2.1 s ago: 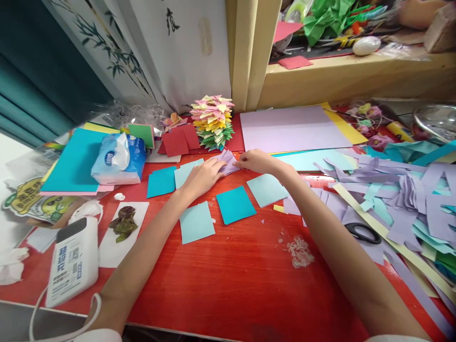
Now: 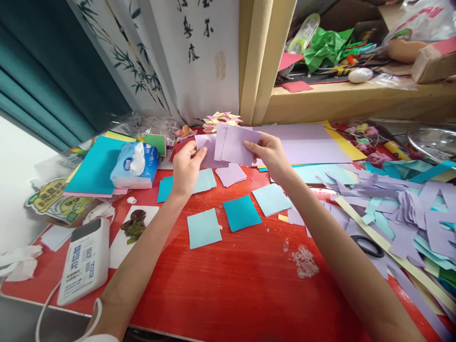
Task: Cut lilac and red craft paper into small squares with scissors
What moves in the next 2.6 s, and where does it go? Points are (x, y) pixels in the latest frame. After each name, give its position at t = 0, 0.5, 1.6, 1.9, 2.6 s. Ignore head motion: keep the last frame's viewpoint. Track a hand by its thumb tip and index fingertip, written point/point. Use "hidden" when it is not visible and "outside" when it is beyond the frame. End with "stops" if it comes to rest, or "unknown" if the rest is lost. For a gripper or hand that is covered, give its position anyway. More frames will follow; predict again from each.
lilac paper square: (206, 150) (201, 199) (202, 228) stops
lilac paper square: (220, 142) (218, 146) (191, 178) (184, 175) (158, 171)
small bunch of lilac paper squares: (239, 145) (239, 148) (221, 171) (219, 170) (221, 231)
left hand: (206, 148)/(210, 145) (193, 196)/(200, 187) (192, 185)/(190, 192) (181, 185)/(175, 197) (156, 183)/(154, 194)
right hand: (245, 142)/(244, 145) (245, 144)/(241, 135) (223, 165)/(230, 168) (222, 164)/(244, 169) (199, 219)/(222, 215)

